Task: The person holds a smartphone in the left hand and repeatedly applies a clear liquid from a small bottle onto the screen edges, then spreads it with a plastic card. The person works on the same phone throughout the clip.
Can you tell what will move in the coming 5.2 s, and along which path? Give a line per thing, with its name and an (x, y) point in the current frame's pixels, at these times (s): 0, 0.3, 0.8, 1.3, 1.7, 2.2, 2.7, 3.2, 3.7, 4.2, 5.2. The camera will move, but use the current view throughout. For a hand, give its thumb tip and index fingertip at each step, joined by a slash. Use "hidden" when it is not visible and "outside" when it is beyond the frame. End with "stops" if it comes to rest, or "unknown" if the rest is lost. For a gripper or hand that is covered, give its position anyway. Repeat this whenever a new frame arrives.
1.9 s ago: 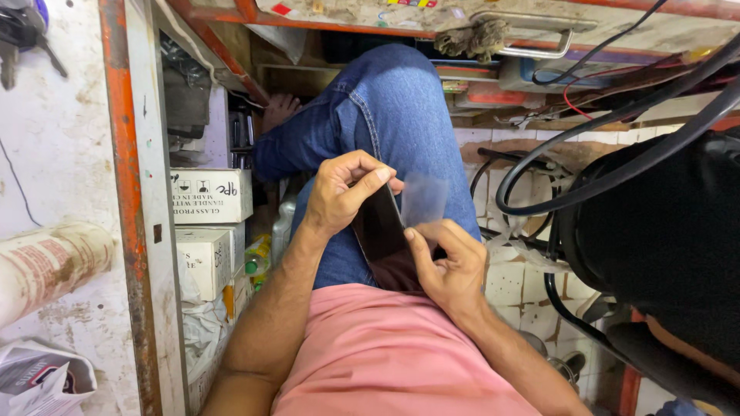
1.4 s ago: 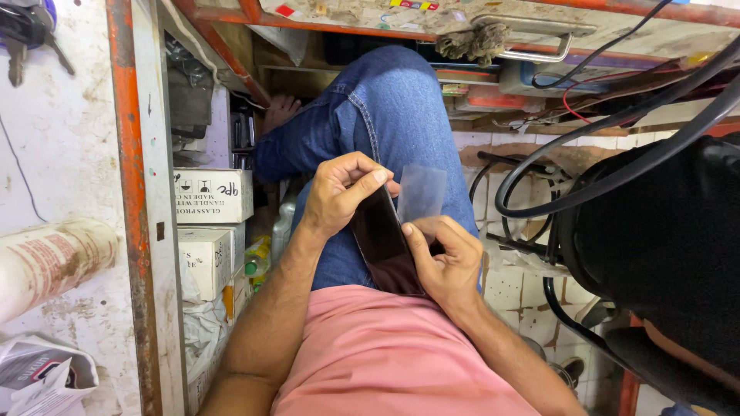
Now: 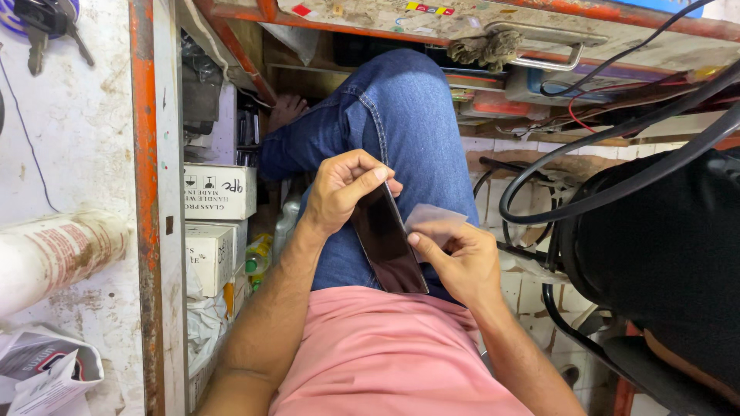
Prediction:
black smartphone: (385, 236) (386, 235) (384, 235) (385, 235) (382, 233) (379, 175) (387, 131) (363, 130) (368, 133) stops
translucent plastic card: (435, 224) (421, 223) (425, 206) (425, 202) (415, 197) (406, 102) (356, 36) (359, 42) (366, 46) stops
white squeeze bottle with purple nozzle: (52, 257) (52, 257) (52, 257) (52, 257) (52, 257) (52, 257) (113, 171) (531, 16) (502, 30) (500, 34) (499, 47)
left hand: (381, 171)/(387, 176) (380, 171)/(387, 176) (381, 171)/(386, 176) (382, 171)/(388, 176) (369, 166)/(377, 171) (332, 89)/(346, 90) (261, 69)/(272, 51) (277, 51)/(295, 53) (283, 52)/(300, 51) stops
right hand: (415, 238)/(416, 229) (409, 226)/(413, 224) (411, 236)/(417, 236) (410, 233)/(413, 235) (407, 229)/(412, 221) (399, 189)/(412, 121) (158, 210)/(98, 110) (550, 40)/outside (510, 49)/(473, 12) (509, 56)/(473, 26) (508, 71)/(469, 38)

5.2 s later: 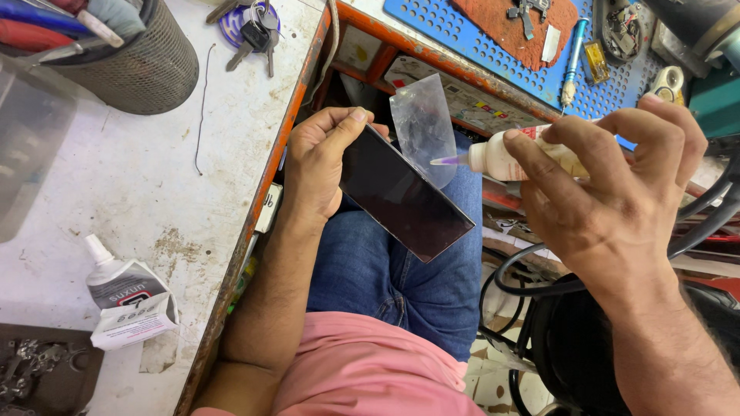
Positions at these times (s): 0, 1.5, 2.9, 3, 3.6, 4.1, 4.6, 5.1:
black smartphone: (402, 193) (391, 271) (388, 285) stops
translucent plastic card: (423, 129) (430, 250) (428, 284) (430, 276) (437, 277) (432, 268) (434, 244) (436, 241)
white squeeze bottle with purple nozzle: (534, 156) (145, 250) stops
left hand: (359, 113)/(370, 118) (402, 213)/(404, 218) (407, 231)/(410, 235) (407, 231)/(409, 236) (410, 235)/(411, 240) stops
right hand: (533, 174)/(515, 144) (429, 264)/(424, 259) (418, 289)/(419, 283) (417, 280)/(420, 281) (418, 281)/(419, 283) (418, 275)/(420, 278) (417, 258)/(419, 260) (418, 256)/(418, 259)

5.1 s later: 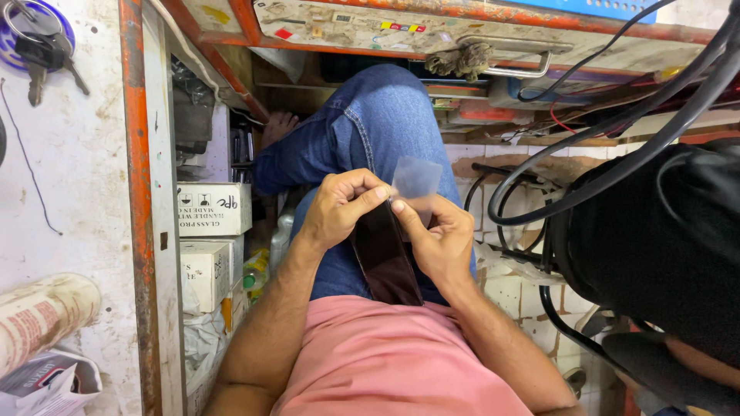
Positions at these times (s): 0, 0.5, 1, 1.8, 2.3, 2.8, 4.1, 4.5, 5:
black smartphone: (383, 250) (383, 249) (384, 248) (385, 252) (386, 253) (387, 253) (386, 251) (385, 248) (383, 214)
translucent plastic card: (415, 185) (428, 203) (416, 199) (424, 213) (425, 186) (429, 236) (419, 194) (421, 194) (427, 172)
left hand: (383, 191)/(388, 195) (379, 188)/(386, 191) (380, 189)/(382, 195) (383, 195)/(386, 203) (385, 195)/(385, 201) (385, 195)/(389, 201) (384, 193)/(388, 199) (385, 190)/(390, 196) (396, 167)/(399, 173)
right hand: (400, 207)/(402, 209) (406, 224)/(408, 222) (403, 215)/(406, 216) (406, 222)/(408, 219) (403, 203)/(407, 203) (412, 236)/(415, 231) (406, 220)/(409, 222) (472, 203)/(519, 163) (72, 345)/outside

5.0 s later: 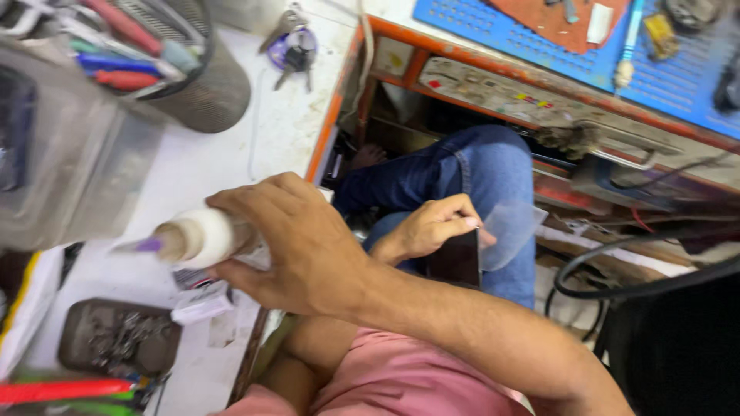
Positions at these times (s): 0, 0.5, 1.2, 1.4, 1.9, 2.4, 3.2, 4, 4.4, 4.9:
black smartphone: (456, 259) (457, 285) (459, 288) (459, 289) (459, 288) (458, 288) (457, 303) (456, 287) (449, 289) (449, 293)
translucent plastic card: (509, 233) (509, 243) (512, 245) (512, 246) (513, 245) (513, 245) (543, 221) (508, 245) (495, 251) (500, 266)
white squeeze bottle with purple nozzle: (220, 237) (611, 309) (591, 317) (590, 317) (578, 300) (576, 298) (418, 210) (199, 253) stops
left hand: (480, 220)/(480, 226) (475, 230)/(475, 237) (475, 231)/(476, 237) (476, 231)/(476, 238) (475, 232)/(474, 238) (474, 232)/(477, 238) (473, 226)/(471, 230) (474, 232)/(475, 238) (461, 234)/(462, 240) (463, 238)/(462, 243)
right hand: (212, 276)/(206, 190) (595, 315)/(623, 268) (586, 329)/(597, 282) (580, 326)/(594, 282) (570, 311)/(586, 270) (571, 310)/(581, 267) (429, 243)/(429, 175) (541, 220)/(602, 196) (483, 268)/(484, 263) (478, 270)/(482, 266)

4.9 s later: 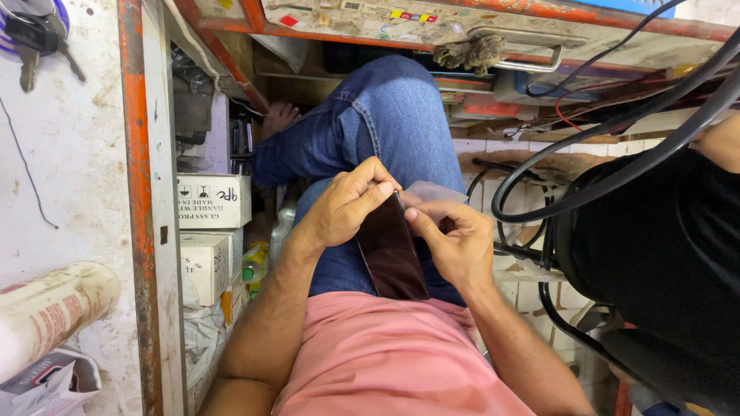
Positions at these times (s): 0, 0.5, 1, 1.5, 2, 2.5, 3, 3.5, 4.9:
translucent plastic card: (432, 202) (437, 207) (436, 213) (430, 199) (431, 202) (444, 220) (428, 210) (433, 225) (440, 220)
right hand: (412, 213)/(416, 207) (412, 221)/(417, 219) (413, 225)/(416, 227) (413, 212)/(415, 211) (413, 214)/(419, 215) (418, 226)/(415, 225) (405, 208)/(406, 198) (411, 226)/(413, 219) (416, 222)/(415, 222)

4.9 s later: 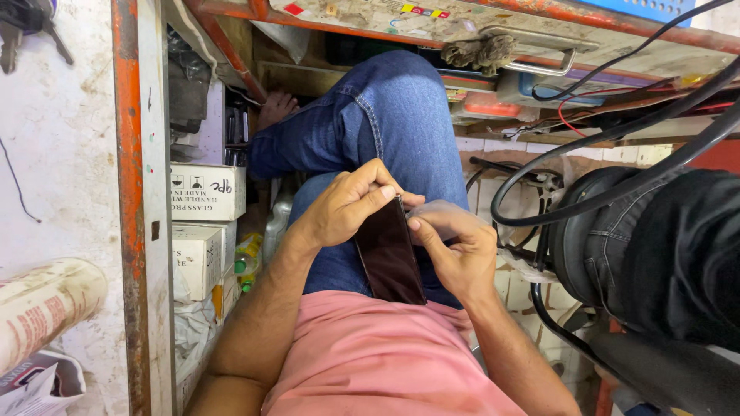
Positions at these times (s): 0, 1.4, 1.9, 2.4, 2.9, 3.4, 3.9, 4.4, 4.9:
translucent plastic card: (439, 218) (425, 221) (438, 206) (434, 215) (431, 204) (427, 195) (424, 176) (423, 196) (429, 196)
right hand: (415, 220)/(414, 219) (417, 225)/(421, 227) (414, 222)/(417, 223) (414, 225)/(418, 224) (411, 219)/(414, 221) (412, 208)/(415, 206) (406, 197)/(409, 197) (407, 215)/(411, 213) (409, 214)/(415, 214)

